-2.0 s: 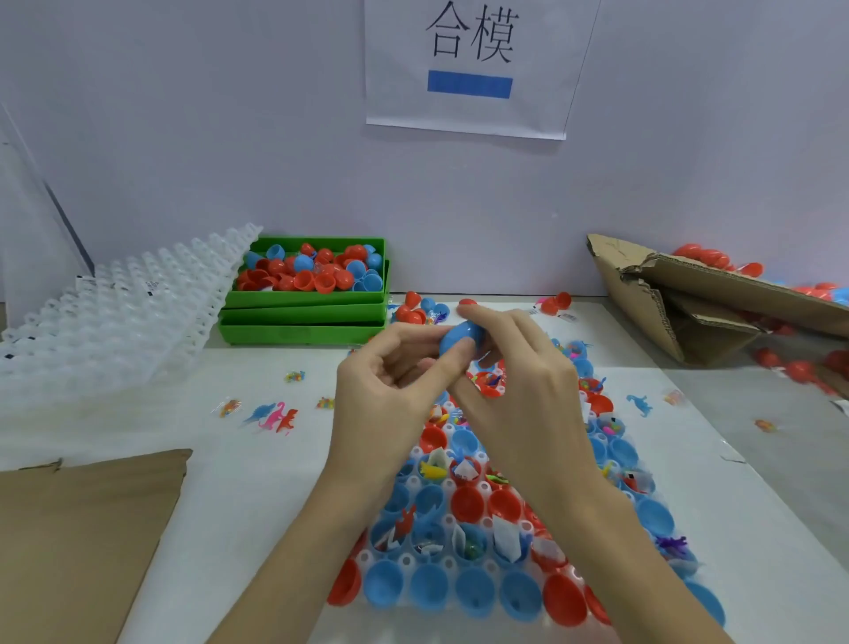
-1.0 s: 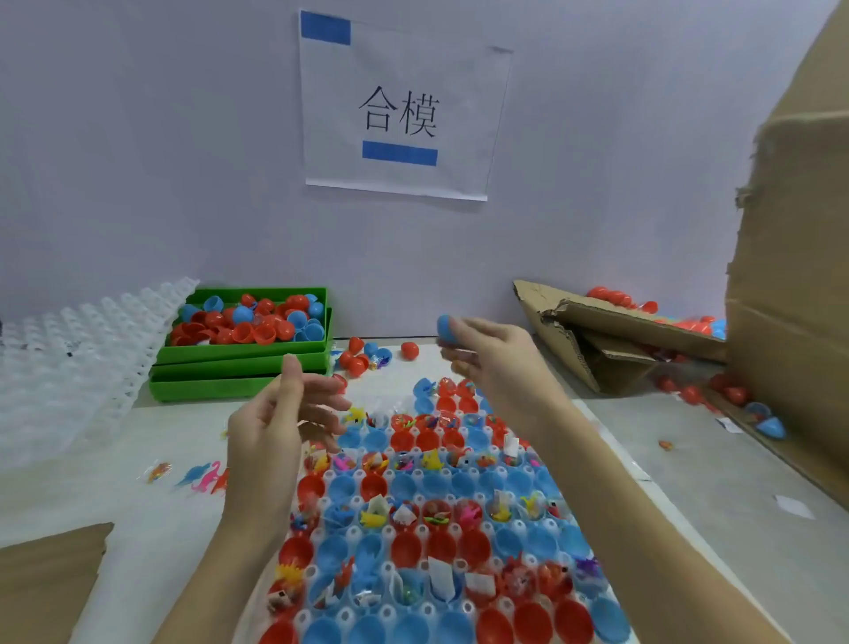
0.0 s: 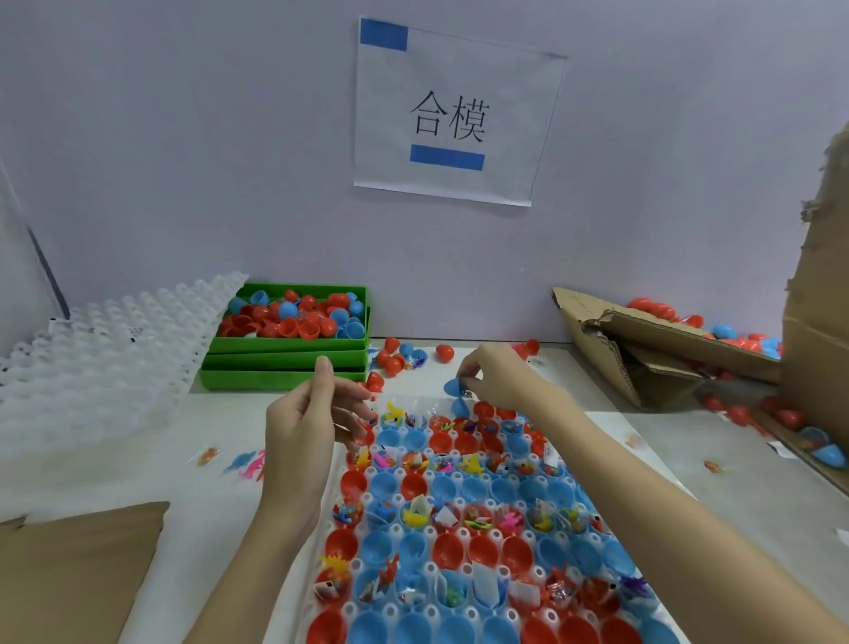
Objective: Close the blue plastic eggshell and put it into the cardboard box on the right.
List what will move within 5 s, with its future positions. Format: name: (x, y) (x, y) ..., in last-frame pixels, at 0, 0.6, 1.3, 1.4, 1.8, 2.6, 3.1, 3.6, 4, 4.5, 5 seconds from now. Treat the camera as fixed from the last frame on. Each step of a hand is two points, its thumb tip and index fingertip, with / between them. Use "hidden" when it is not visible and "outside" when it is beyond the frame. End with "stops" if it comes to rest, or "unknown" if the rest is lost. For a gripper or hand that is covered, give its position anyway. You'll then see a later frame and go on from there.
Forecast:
blue plastic eggshell: (458, 396) (360, 404) (348, 414) (351, 414) (378, 422) (374, 425) (378, 426) (400, 431) (382, 427) (355, 414) (363, 416)
small dark blue toy: hidden hidden (454, 409) (453, 405) (400, 388) (390, 407) (395, 411) (417, 415) (394, 407) (368, 398) (379, 403)
small white paper slip: hidden hidden hidden hidden hidden hidden hidden (429, 387) (416, 406) hidden hidden
left hand: (324, 364)/(366, 398) (364, 391)/(366, 385) (343, 400)/(357, 392) (349, 397)/(365, 392) (377, 396)/(399, 402) (371, 394)/(386, 408) (374, 396)/(390, 408) (396, 402)/(418, 416) (384, 404)/(407, 407) (358, 402)/(365, 394) (366, 397)/(374, 396)
right hand: (467, 378)/(459, 377) (373, 380)/(378, 395) (454, 412)/(457, 407) (453, 407)/(455, 400) (405, 393)/(402, 384) (496, 394)/(482, 398) (530, 445)/(526, 429) (424, 373)/(424, 365) (395, 401)/(384, 390) (463, 373)/(450, 372) (444, 387)/(445, 386)

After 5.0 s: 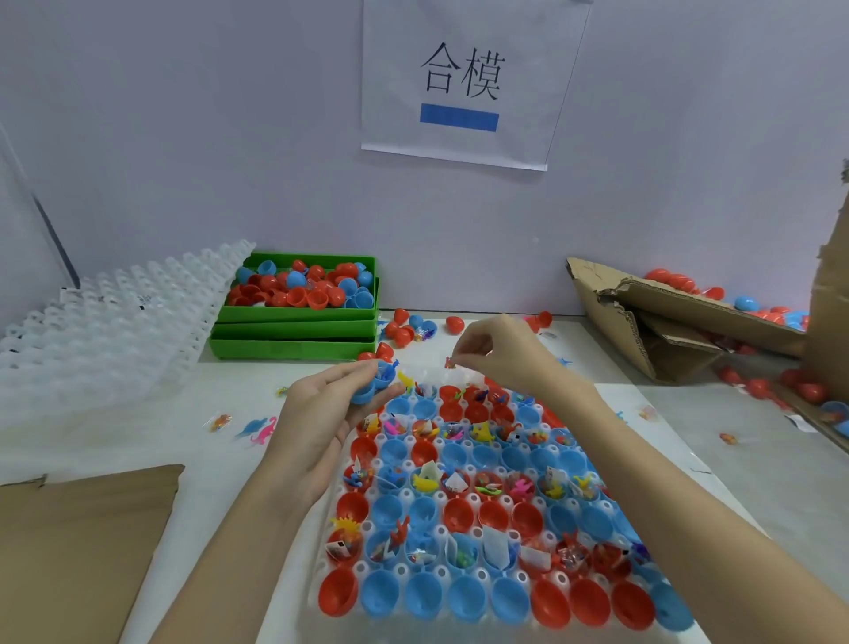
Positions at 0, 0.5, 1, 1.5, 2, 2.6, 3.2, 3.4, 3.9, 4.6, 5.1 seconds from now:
blue plastic eggshell: (373, 382) (377, 386) (379, 388) (387, 392) (408, 397) (416, 413) (425, 388) (428, 389) (423, 385) (437, 385) (446, 378)
small dark blue toy: (389, 370) (394, 376) (398, 377) (406, 381) (424, 389) hidden hidden hidden hidden hidden hidden
small clear sticker packet: hidden hidden hidden (474, 386) (431, 379) (432, 376) (434, 372) (437, 381) hidden hidden hidden
left hand: (376, 364)/(384, 364) (376, 365)/(387, 370) (379, 365)/(390, 371) (381, 371)/(396, 381) (398, 380)/(423, 381) (430, 386)/(441, 376) (420, 369)/(432, 362) (427, 369)/(438, 370) (424, 382)/(432, 377) (424, 370)/(430, 364) (442, 385)/(447, 371)
right hand: (454, 356)/(456, 355) (465, 365)/(447, 362) (472, 377)/(469, 373) (474, 368)/(469, 365) (443, 371)/(436, 367) (443, 394)/(436, 392) (449, 368)/(452, 359) (450, 373)/(453, 367) (438, 386)/(444, 373) (439, 391)/(441, 364) (453, 381)/(456, 358)

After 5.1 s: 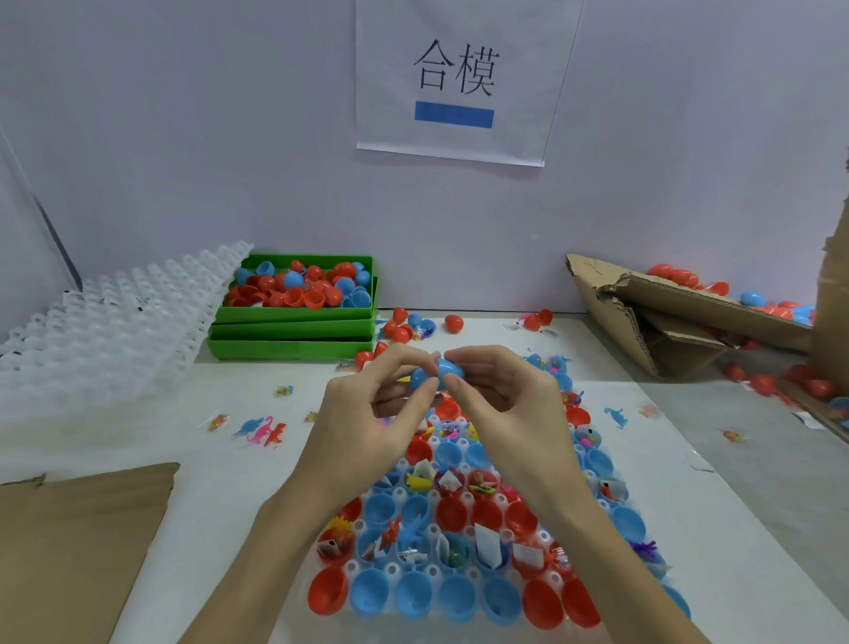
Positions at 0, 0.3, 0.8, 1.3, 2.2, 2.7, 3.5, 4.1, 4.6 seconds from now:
blue plastic eggshell: (436, 376) (439, 374) (441, 374) (442, 361) (437, 357) (436, 361) (441, 362) (442, 361) (461, 380)
left hand: (432, 382)/(438, 368) (431, 379)/(434, 370) (435, 397)/(437, 354) (439, 380)/(431, 331) (427, 370)/(431, 336) (433, 375)/(428, 340) (434, 371)/(440, 339) (441, 384)/(430, 338) (454, 397)/(440, 354)
right hand: (444, 379)/(448, 355) (445, 378)/(447, 354) (448, 379)/(446, 355) (451, 373)/(448, 340) (458, 359)/(451, 346) (458, 362)/(451, 349) (460, 360)/(455, 352) (457, 361)/(450, 345) (432, 386)/(463, 384)

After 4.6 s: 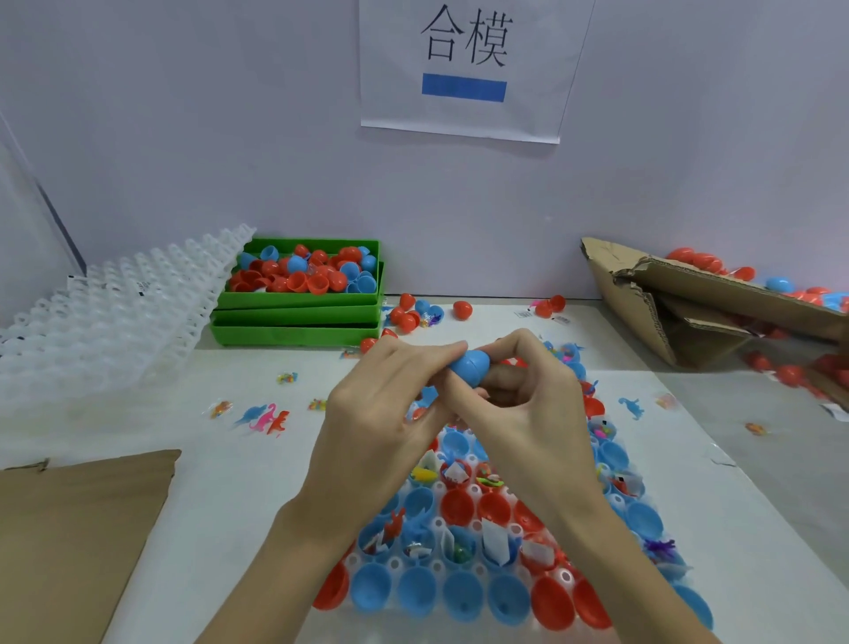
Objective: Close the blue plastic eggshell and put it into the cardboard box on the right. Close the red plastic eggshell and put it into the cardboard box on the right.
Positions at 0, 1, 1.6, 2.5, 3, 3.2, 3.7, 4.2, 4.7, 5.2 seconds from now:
blue plastic eggshell: (468, 368) (468, 359) (451, 353) (455, 377) (607, 209) hidden hidden hidden hidden hidden
red plastic eggshell: hidden hidden hidden hidden (507, 352) (507, 352) (500, 352) (410, 349) (401, 379) (420, 378)
left hand: (461, 386)/(446, 341) (463, 381)/(449, 337) (460, 371)/(453, 326) (442, 366)/(449, 366) (362, 318)/(398, 346) (352, 317)/(388, 347) (352, 324)/(387, 358) (401, 345)/(406, 333) (410, 365)/(418, 354) (423, 365)/(441, 345)
right hand: (437, 374)/(470, 373) (447, 364)/(450, 360) (468, 352)/(420, 336) (425, 396)/(451, 373) (609, 197)/(595, 216) (569, 271)/(564, 275) (507, 341)/(503, 335) (425, 330)/(431, 334) (441, 361)/(432, 366) (442, 371)/(452, 357)

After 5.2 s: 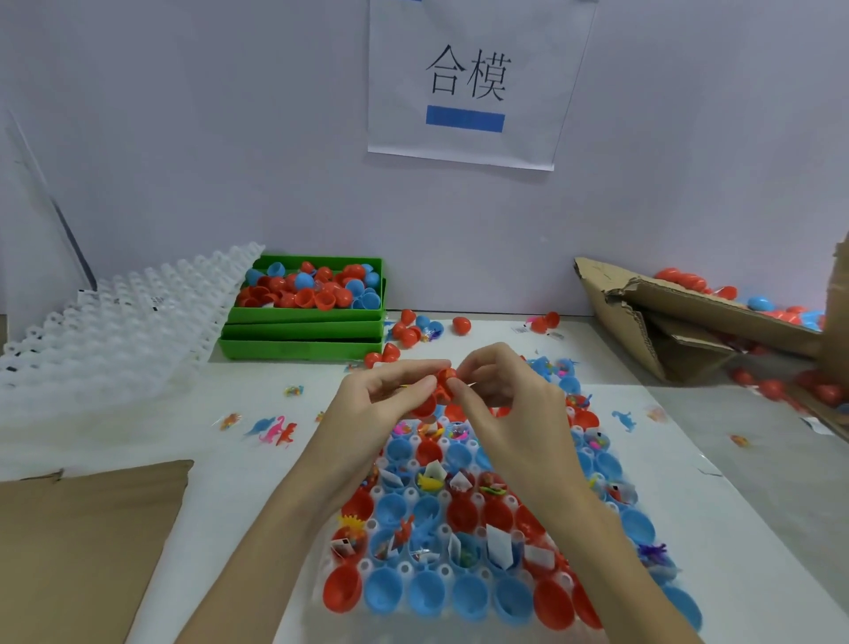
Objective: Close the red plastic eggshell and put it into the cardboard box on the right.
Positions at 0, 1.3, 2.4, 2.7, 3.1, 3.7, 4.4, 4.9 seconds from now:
red plastic eggshell: (435, 392) (380, 369) (386, 369) (395, 378) (423, 401) (443, 388) (454, 383) (450, 382)
small white paper slip: hidden hidden hidden (542, 292) (441, 379) hidden hidden hidden
left hand: (431, 380)/(447, 360) (373, 359)/(377, 351) (386, 367)/(390, 356) (397, 371)/(401, 360) (425, 387)/(435, 368) (442, 387)/(449, 362) (443, 377)/(443, 373) (447, 378)/(452, 368)
right hand: (449, 385)/(458, 372) (679, 446)/(706, 433) (540, 351)/(541, 346) (543, 284)/(546, 285) (444, 380)/(448, 375) (461, 386)/(447, 374) (458, 388)/(457, 363) (460, 383)/(458, 364)

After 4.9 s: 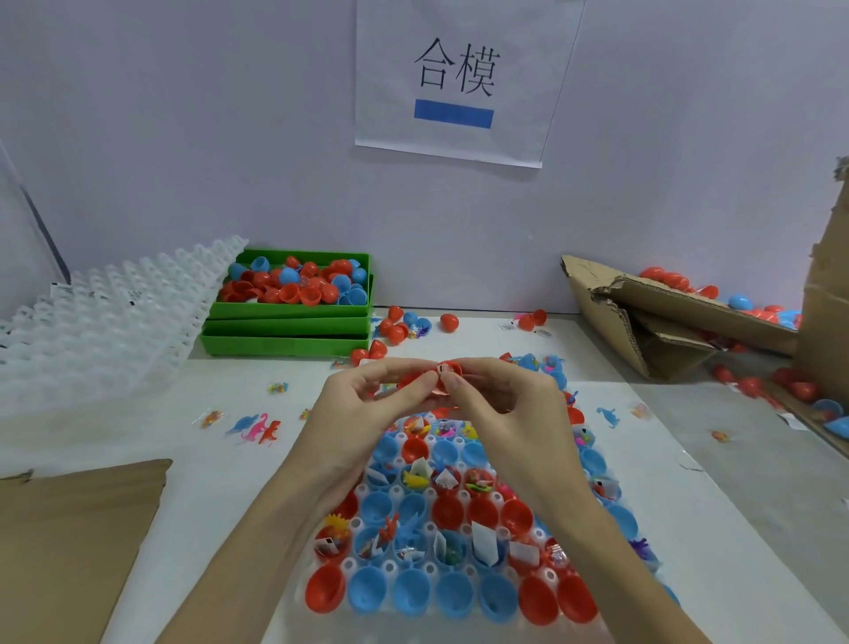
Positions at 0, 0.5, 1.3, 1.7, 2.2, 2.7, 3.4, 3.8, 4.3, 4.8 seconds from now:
red plastic eggshell: (435, 378) (449, 374) (435, 379) (443, 378) (457, 378) (449, 366) (447, 374) (517, 295) hidden hidden
red plastic eggshell: (507, 368) (507, 368) (507, 368) (507, 368) (507, 368) (507, 368) (507, 368) (507, 368) (507, 368) (494, 345)
left hand: (432, 375)/(438, 364) (434, 387)/(442, 343) (452, 402)/(432, 353) (448, 395)/(438, 344) (447, 401)/(441, 352) (463, 380)/(456, 328) (464, 383)/(459, 350) (405, 339)/(424, 320) (367, 331)/(405, 357) (399, 353)/(414, 370)
right hand: (446, 380)/(444, 361) (443, 381)/(455, 370) (456, 370)/(442, 368) (457, 369)/(448, 366) (439, 388)/(437, 381) (455, 375)/(431, 343) (462, 360)/(413, 366) (524, 294)/(497, 298) (531, 331)/(520, 325) (504, 329)/(500, 324)

